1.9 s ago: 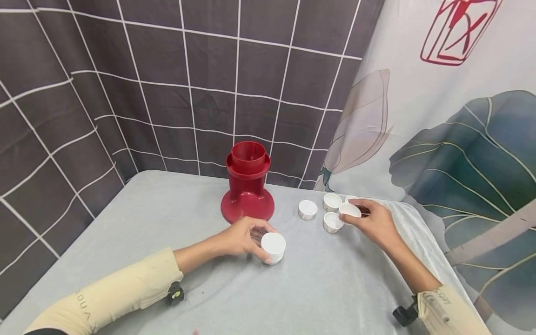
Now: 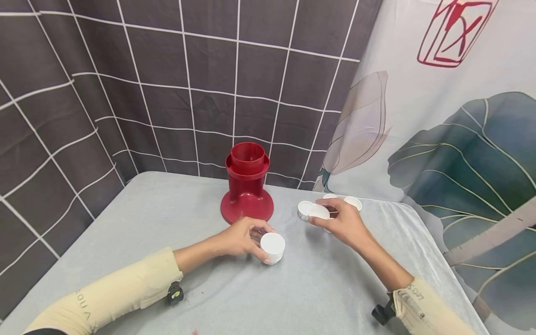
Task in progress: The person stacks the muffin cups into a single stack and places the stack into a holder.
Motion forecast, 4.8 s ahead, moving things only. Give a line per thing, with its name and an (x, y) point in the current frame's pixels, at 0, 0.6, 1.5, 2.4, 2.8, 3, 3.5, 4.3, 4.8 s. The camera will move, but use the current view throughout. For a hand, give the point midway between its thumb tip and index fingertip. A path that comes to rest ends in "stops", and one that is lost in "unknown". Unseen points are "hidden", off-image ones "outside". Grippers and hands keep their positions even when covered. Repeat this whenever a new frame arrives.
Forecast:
white paper muffin cup: (318, 213) (309, 213) (302, 216) (291, 221) (285, 223) (281, 226) (276, 233) (273, 241) (272, 243)
right hand: (317, 212) (307, 213) (300, 214) (288, 221) (283, 224) (279, 227) (273, 234) (270, 242) (272, 244)

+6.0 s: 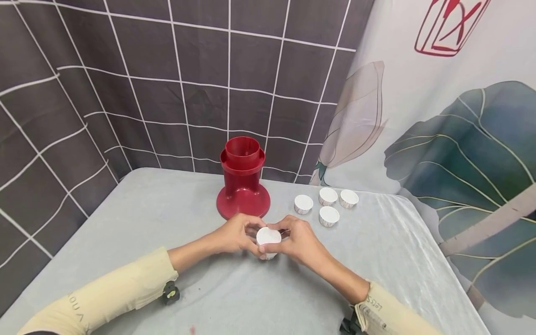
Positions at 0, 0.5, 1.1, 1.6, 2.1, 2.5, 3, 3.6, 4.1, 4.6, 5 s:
right hand: (267, 241) (267, 240) (282, 225) (290, 219) (301, 214) (316, 205) (328, 202) (332, 206) (330, 215) stops

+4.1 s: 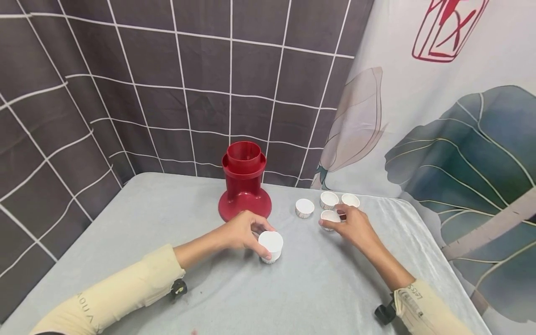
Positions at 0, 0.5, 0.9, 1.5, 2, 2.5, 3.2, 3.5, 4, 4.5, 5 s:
white paper muffin cup: (330, 221) (329, 220) (329, 220) (329, 216) (325, 213) (320, 210) (310, 211) (306, 213) (297, 216) (285, 220) (278, 228)
right hand: (331, 218) (329, 220) (329, 221) (329, 213) (326, 210) (321, 208) (310, 208) (305, 210) (295, 214) (284, 219) (275, 229)

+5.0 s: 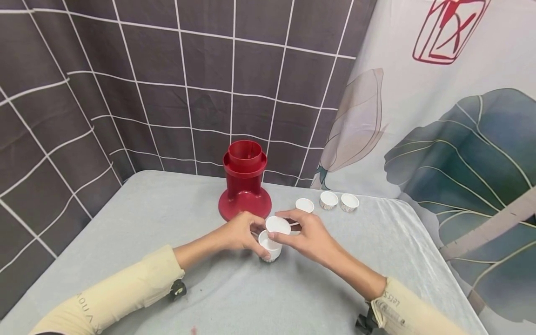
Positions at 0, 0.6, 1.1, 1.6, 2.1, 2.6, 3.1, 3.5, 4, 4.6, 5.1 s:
white paper muffin cup: (278, 227) (273, 237) stops
right hand: (276, 228) (271, 237) (272, 238) (273, 244) (273, 245) (274, 245) (272, 241) (279, 233) (291, 222) (303, 211) (313, 202)

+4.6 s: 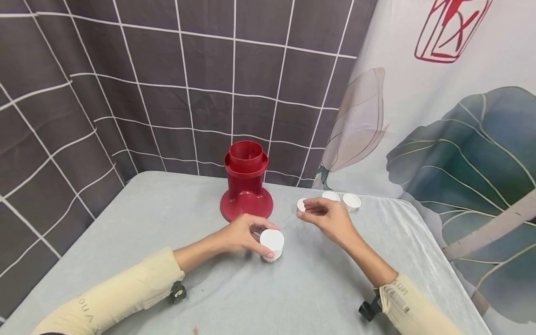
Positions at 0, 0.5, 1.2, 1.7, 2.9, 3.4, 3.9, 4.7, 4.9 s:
white paper muffin cup: (303, 206) (303, 206) (303, 206) (306, 207) (303, 205) (306, 204) (303, 204) (293, 209) (291, 210)
right hand: (304, 211) (315, 203) (315, 205) (309, 204) (303, 207) (308, 201) (304, 202) (293, 208) (291, 210)

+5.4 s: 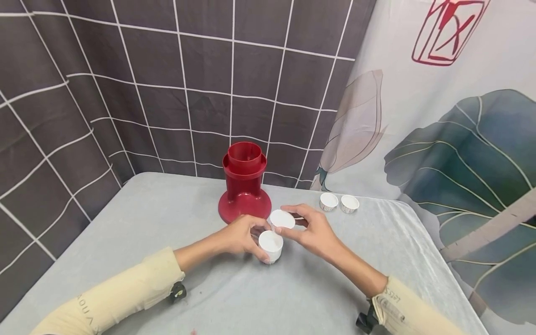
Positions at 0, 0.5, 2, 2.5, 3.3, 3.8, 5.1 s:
white paper muffin cup: (282, 221) (276, 231) (271, 240) stops
right hand: (282, 221) (276, 231) (272, 244) (273, 245) (272, 241) (273, 240) (295, 217)

